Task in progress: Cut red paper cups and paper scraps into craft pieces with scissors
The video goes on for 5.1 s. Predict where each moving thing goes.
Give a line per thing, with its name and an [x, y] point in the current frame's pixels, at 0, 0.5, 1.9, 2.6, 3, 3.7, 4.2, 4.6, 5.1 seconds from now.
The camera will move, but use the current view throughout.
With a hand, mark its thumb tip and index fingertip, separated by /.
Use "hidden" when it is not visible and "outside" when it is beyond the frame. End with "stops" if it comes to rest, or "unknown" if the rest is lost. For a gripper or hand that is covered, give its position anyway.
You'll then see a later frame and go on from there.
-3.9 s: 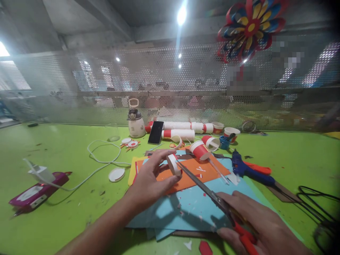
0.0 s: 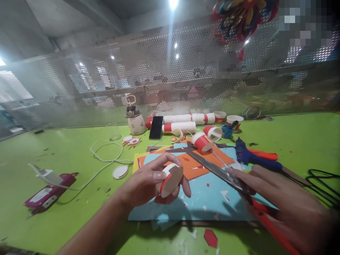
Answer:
red and yellow handled scissors: [244, 189] [235, 188] [234, 185] [233, 187] stops
left hand: [167, 174]/[179, 167] [163, 162]/[185, 182] [166, 162]/[187, 183] [165, 163]/[186, 182] [165, 163]/[183, 181] [165, 162]/[184, 180] [165, 162]/[184, 181] [167, 164]/[184, 181] [167, 165]/[188, 184]
right hand: [254, 193]/[231, 174] [246, 191]/[224, 175] [247, 187]/[225, 177] [247, 189]/[222, 176] [245, 190]/[222, 177] [245, 191]/[222, 176] [246, 191]/[223, 177] [248, 188]/[224, 181] [246, 190]/[223, 181]

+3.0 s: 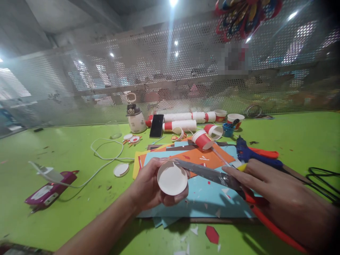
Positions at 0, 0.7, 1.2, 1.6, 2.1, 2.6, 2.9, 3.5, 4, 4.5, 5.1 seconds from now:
left hand: [167, 160]/[186, 178] [167, 159]/[186, 177] [167, 159]/[187, 178] [170, 162]/[187, 178] [170, 162]/[190, 181] [169, 161]/[192, 183] [169, 160]/[191, 183] [172, 159]/[190, 184] stops

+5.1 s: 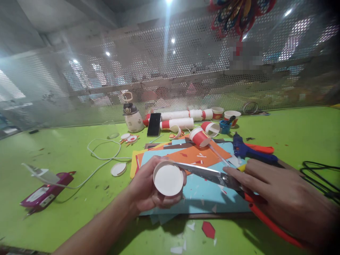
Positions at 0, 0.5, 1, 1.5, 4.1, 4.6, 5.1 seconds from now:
red and yellow handled scissors: [234, 183] [234, 170] [230, 173] [235, 180] hidden hidden [228, 188]
cut white paper cup base: [168, 178] [168, 175] [180, 175] [178, 164] [171, 156] stops
left hand: [167, 159]/[183, 182] [165, 161]/[183, 173] [181, 178]/[189, 163] [182, 171]/[181, 153] [178, 165]/[171, 145] stops
right hand: [241, 184]/[222, 174] [241, 178]/[226, 165] [234, 178]/[222, 168] [236, 189]/[223, 173] unknown

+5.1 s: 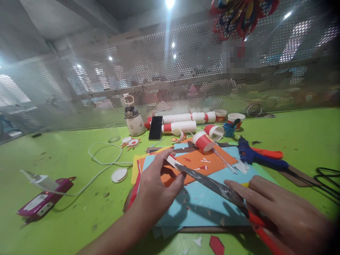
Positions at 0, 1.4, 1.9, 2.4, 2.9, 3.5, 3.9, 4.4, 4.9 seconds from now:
red and yellow handled scissors: [237, 199] [236, 200] [236, 199] [237, 201] [239, 184] [227, 192] [255, 240] [255, 240] [232, 200]
cut white paper cup base: [174, 163] [174, 164] [174, 164] [175, 166] [176, 164] [184, 171] [193, 180] [175, 161] [167, 155]
left hand: [181, 173]/[174, 152] [180, 175]/[174, 153] [181, 174]/[175, 153] [184, 174]/[178, 154] [184, 172]/[180, 152] [192, 182]/[188, 157] [196, 194]/[196, 170] [184, 170]/[175, 151] [168, 162]/[168, 137]
right hand: [245, 209]/[226, 185] [247, 212]/[225, 188] [250, 211]/[225, 189] [246, 210]/[224, 185] [243, 197]/[230, 180] [238, 190]/[224, 180] [195, 187]/[196, 190] [207, 167]/[208, 167] [248, 208]/[224, 186]

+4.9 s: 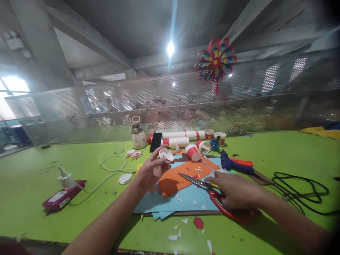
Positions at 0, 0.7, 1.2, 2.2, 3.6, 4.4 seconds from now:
red and yellow handled scissors: [209, 188] [212, 167] [205, 186] [204, 179] [204, 185] [204, 188]
cut white paper cup base: [166, 154] [163, 153] [165, 156] [164, 158] [168, 162] [168, 163]
left hand: [166, 158]/[166, 144] [161, 153]/[165, 145] [161, 153]/[165, 148] [160, 153]/[165, 150] [165, 161]/[171, 154] [165, 163]/[170, 155]
right hand: [224, 198]/[208, 184] [214, 178]/[205, 167] [204, 198]/[194, 191] [210, 196]/[208, 196] [201, 204]/[193, 191] [206, 198]/[198, 197]

